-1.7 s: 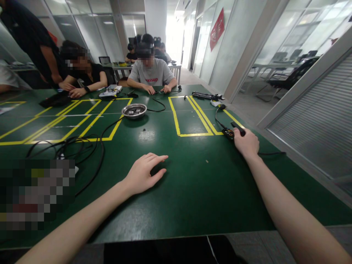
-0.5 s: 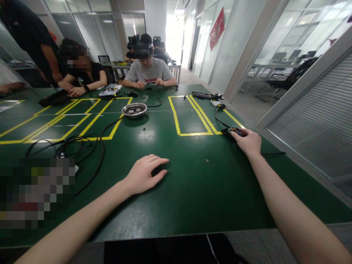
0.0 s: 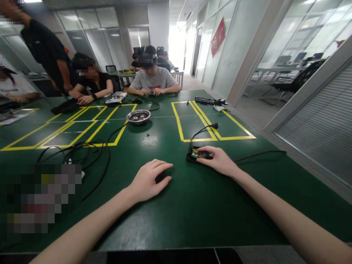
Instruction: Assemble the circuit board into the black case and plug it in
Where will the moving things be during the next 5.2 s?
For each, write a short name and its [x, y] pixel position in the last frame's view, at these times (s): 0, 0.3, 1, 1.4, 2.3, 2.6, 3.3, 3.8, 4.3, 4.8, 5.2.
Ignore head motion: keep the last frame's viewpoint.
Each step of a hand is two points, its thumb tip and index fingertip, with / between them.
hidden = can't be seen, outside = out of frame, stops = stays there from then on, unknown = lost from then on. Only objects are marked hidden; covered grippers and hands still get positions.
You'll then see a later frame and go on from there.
green circuit board with black power cord: [200, 154] [182, 187] [180, 181] [177, 179] [177, 178] [177, 179] [178, 177] [182, 190] [179, 184] stops
black plastic case lid: [203, 150] [178, 177] [176, 164] stops
black plastic case base: [193, 158] [181, 198] [182, 195] [182, 197] [183, 191] stops
left hand: [169, 177]/[173, 168] [172, 190]/[168, 186] [171, 181]/[171, 178] [169, 179]/[169, 178] [169, 179]/[168, 177] [169, 180]/[168, 177] [168, 178]/[168, 175] [165, 189]/[168, 191] [163, 185]/[165, 186] [165, 185]/[166, 186] [167, 184]/[165, 189]
right hand: [198, 159]/[196, 153] [183, 199]/[173, 186] [181, 193]/[174, 166] [181, 200]/[172, 170] [185, 183]/[183, 175] [187, 182]/[183, 178] [187, 178]/[187, 177] [193, 181]/[200, 187] [190, 178]/[196, 183] [191, 179]/[193, 185] [190, 180]/[193, 185]

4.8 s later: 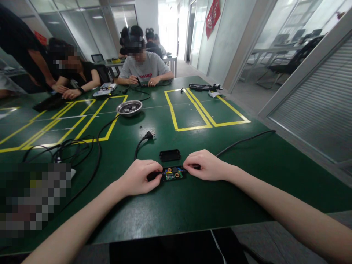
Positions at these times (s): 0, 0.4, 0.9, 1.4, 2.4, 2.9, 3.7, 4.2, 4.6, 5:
left hand: [160, 175]/[161, 177] [161, 174]/[159, 180] [167, 181]/[159, 179] [165, 171]/[161, 167] [163, 174]/[166, 151] [163, 173]/[168, 149] [164, 174]/[168, 152] [164, 175]/[167, 158] [164, 175]/[166, 160] [164, 174]/[166, 161]
right hand: [186, 168]/[187, 173] [185, 168]/[188, 173] [182, 166]/[188, 171] [181, 158]/[180, 156] [180, 159]/[179, 154] [180, 158]/[173, 151] [180, 159]/[173, 154] [179, 162]/[176, 160] [180, 163]/[177, 162] [181, 166]/[178, 164]

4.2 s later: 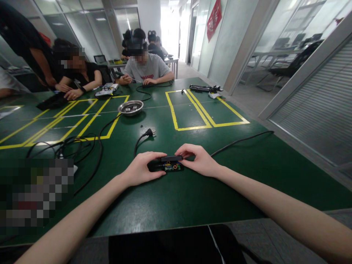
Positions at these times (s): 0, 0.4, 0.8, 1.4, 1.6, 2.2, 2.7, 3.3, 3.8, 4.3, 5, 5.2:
black plastic case lid: [172, 158] [172, 160] [172, 160] [173, 163] [173, 164] [173, 165] [174, 168] [174, 165] stops
left hand: [163, 173]/[167, 157] [164, 173]/[166, 158] [164, 173]/[166, 160] [164, 172]/[165, 163] [164, 172]/[165, 163] [166, 175]/[169, 163] [164, 173]/[167, 167] [172, 173]/[169, 166] [175, 176]/[170, 166] [174, 170]/[167, 170] [173, 176]/[165, 167] [172, 173]/[165, 168]
right hand: [179, 161]/[176, 159] [180, 162]/[177, 160] [181, 164]/[178, 163] [182, 172]/[174, 166] [183, 172]/[171, 163] [184, 169]/[170, 163] [183, 170]/[170, 164] [178, 171]/[169, 160] [175, 174]/[171, 164] [179, 171]/[168, 164] [178, 171]/[176, 166] [178, 171]/[176, 165]

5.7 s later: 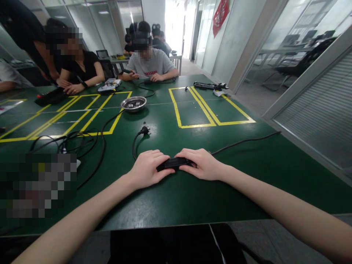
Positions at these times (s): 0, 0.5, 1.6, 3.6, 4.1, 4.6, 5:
green circuit board with black power cord: hidden hidden hidden [239, 122] [230, 125] [220, 127] [175, 168]
black plastic case lid: [174, 161] [203, 124] [227, 121] [250, 119] [236, 122] [223, 125] [173, 160]
black plastic case base: [175, 166] [202, 128] [227, 125] [236, 125] [224, 128] [212, 132] [173, 188]
left hand: [174, 171]/[169, 164] [166, 157]/[170, 143] [168, 162]/[171, 157] [167, 163]/[171, 156] [167, 163]/[171, 157] [168, 163]/[172, 158] [172, 171]/[168, 165]
right hand: [179, 169]/[174, 160] [200, 133]/[200, 121] [224, 125]/[230, 121] [247, 120]/[250, 118] unknown

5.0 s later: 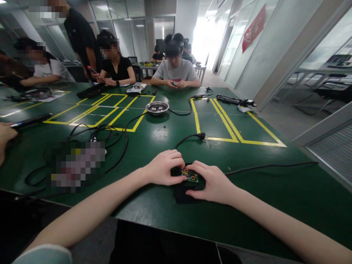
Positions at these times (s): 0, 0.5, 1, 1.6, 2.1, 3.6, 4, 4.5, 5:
green circuit board with black power cord: [190, 176] [189, 174] [188, 170] [187, 167] [188, 164] [186, 170] stops
black plastic case lid: [190, 167] [190, 162] [187, 157] stops
black plastic case base: [185, 195] [187, 191] [187, 185] [188, 180] [191, 175] stops
left hand: [187, 178]/[184, 171] [184, 178]/[181, 173] [183, 173]/[180, 167] [181, 169]/[178, 164] [181, 164]/[179, 163] [174, 168]/[171, 170] [179, 165]/[170, 169] [178, 164]/[179, 155] [179, 165]/[179, 164]
right hand: [189, 190]/[186, 172] [189, 184]/[186, 166] [188, 181]/[183, 162] [189, 174]/[185, 161] [200, 168]/[199, 168] [197, 166]/[200, 172] [197, 166]/[200, 170] [198, 160]/[196, 151] [198, 163]/[194, 157]

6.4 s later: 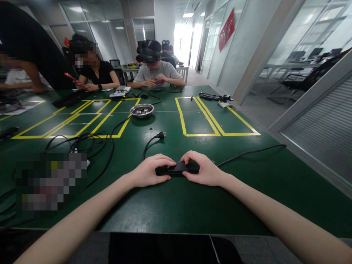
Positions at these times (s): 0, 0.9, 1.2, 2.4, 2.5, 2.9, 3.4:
left hand: [170, 178]/[177, 168] [170, 177]/[176, 167] [170, 175]/[176, 168] [178, 179]/[175, 170] [178, 178]/[174, 169] [176, 172]/[168, 176] [176, 177]/[171, 172]
right hand: [185, 173]/[187, 167] [185, 177]/[176, 166] [185, 176]/[175, 168] [178, 177]/[177, 170] [178, 177]/[176, 168] [185, 168]/[171, 164] [178, 175]/[176, 168]

